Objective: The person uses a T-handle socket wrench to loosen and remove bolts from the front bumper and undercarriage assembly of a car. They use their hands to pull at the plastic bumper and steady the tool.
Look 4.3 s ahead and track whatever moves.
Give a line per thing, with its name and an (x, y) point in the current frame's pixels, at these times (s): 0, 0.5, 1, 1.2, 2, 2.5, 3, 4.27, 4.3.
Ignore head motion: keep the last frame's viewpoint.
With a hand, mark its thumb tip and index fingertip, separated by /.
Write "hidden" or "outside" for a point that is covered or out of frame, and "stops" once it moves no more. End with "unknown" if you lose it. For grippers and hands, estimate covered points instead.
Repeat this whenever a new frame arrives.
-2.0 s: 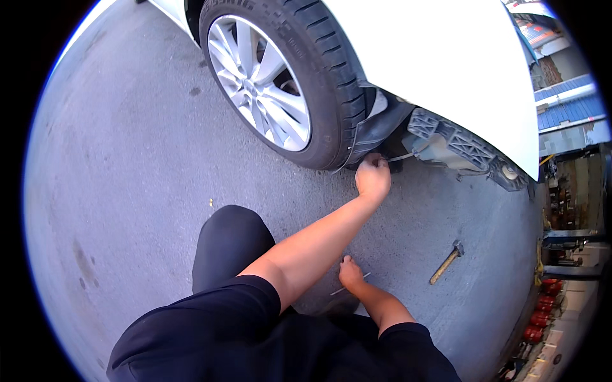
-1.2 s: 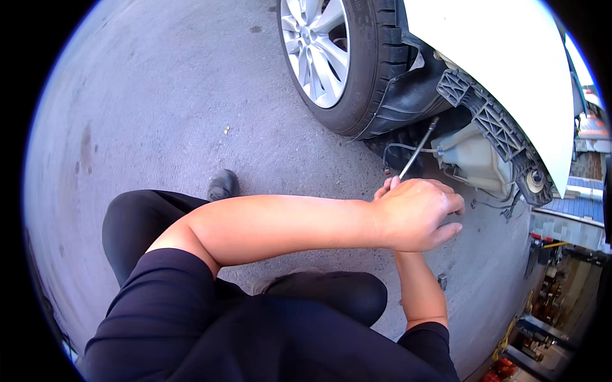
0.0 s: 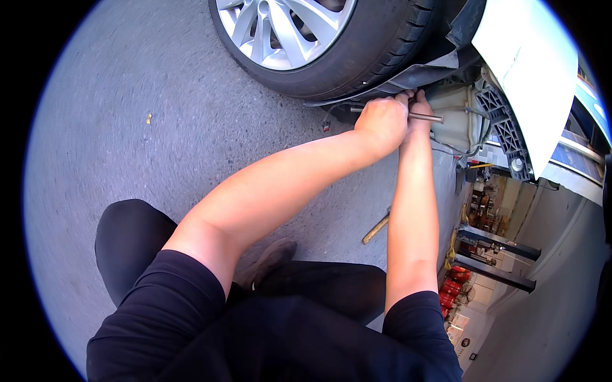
metal T-handle socket wrench: (409, 114) (414, 117) (418, 120) (415, 118) (424, 118) (431, 143) (421, 136) (413, 117) (409, 111)
left hand: (405, 114)/(402, 101) (407, 113)/(408, 100) (410, 118)/(410, 104) (409, 115)/(405, 108) (431, 114)/(435, 118) (440, 122)/(434, 128) (413, 134)/(409, 112) (423, 105)/(436, 117) (426, 105)/(438, 113)
right hand: (422, 89)/(414, 91) (424, 90)/(416, 91) (426, 92)/(417, 95) (423, 97)/(406, 87) (436, 111)/(422, 113) (450, 155)/(442, 152) (453, 152)/(449, 147) (423, 106)/(417, 100) (415, 101)/(417, 94)

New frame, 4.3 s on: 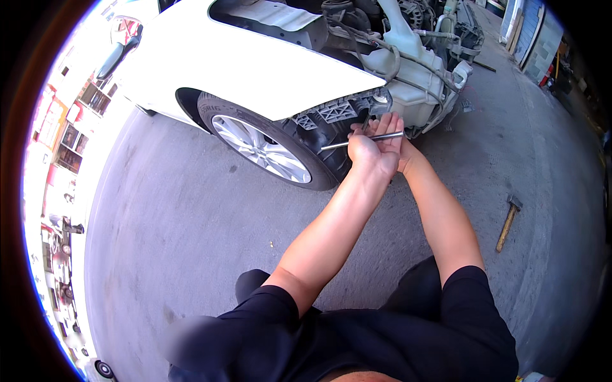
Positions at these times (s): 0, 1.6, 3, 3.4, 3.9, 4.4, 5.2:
metal T-handle socket wrench: (369, 138) (365, 134) (381, 134) (390, 141) (395, 136) (394, 140) (396, 135)
left hand: (358, 130)/(376, 120) (361, 115)/(370, 121) (368, 143)/(368, 138) (374, 147)/(373, 140) (375, 141)/(374, 136) (375, 144)/(374, 137) (385, 139)/(382, 132)
right hand: (380, 120)/(369, 120) (366, 112)/(360, 119) (382, 111)/(374, 117) (387, 113)/(378, 119) (391, 109)/(381, 114) (390, 111)/(380, 116) (392, 115)/(379, 120)

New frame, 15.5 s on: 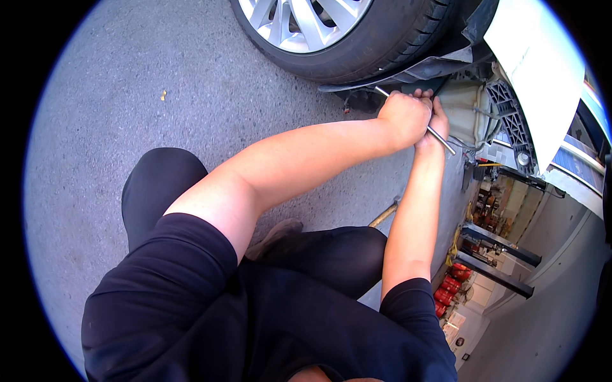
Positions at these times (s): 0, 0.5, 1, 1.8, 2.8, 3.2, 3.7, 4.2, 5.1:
metal T-handle socket wrench: (426, 124) (427, 122) (429, 120) (423, 102) (432, 121) (432, 106) (433, 117) (422, 124) (421, 125)
left hand: (421, 114)/(422, 100) (422, 113)/(420, 100) (426, 112)/(424, 101) (430, 102)/(432, 103) (431, 114)/(427, 98) (432, 109)/(428, 105) (436, 110)/(425, 101) (423, 115)/(420, 101) (419, 116)/(419, 105)

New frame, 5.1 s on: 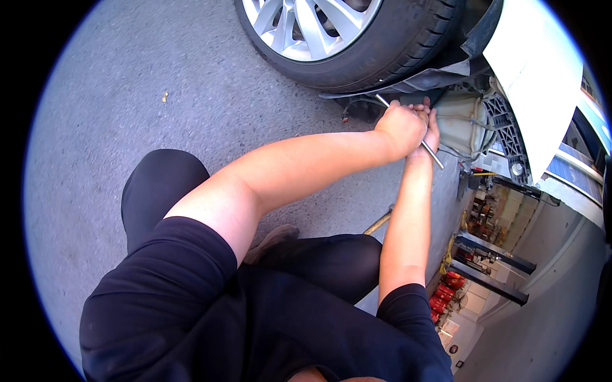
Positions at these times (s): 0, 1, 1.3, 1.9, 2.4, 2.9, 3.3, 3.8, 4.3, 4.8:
metal T-handle socket wrench: (419, 136) (415, 136) (422, 134) (428, 138) (425, 107) (428, 127) (426, 134) (422, 104) (428, 126) (426, 133)
left hand: (418, 126)/(417, 116) (413, 126)/(412, 117) (419, 126)/(419, 114) (424, 130)/(424, 116) (434, 109)/(430, 109) (430, 123)/(422, 118) (428, 126)/(420, 115) (430, 113)/(431, 115) (428, 122)/(420, 116) (427, 120)/(423, 116)

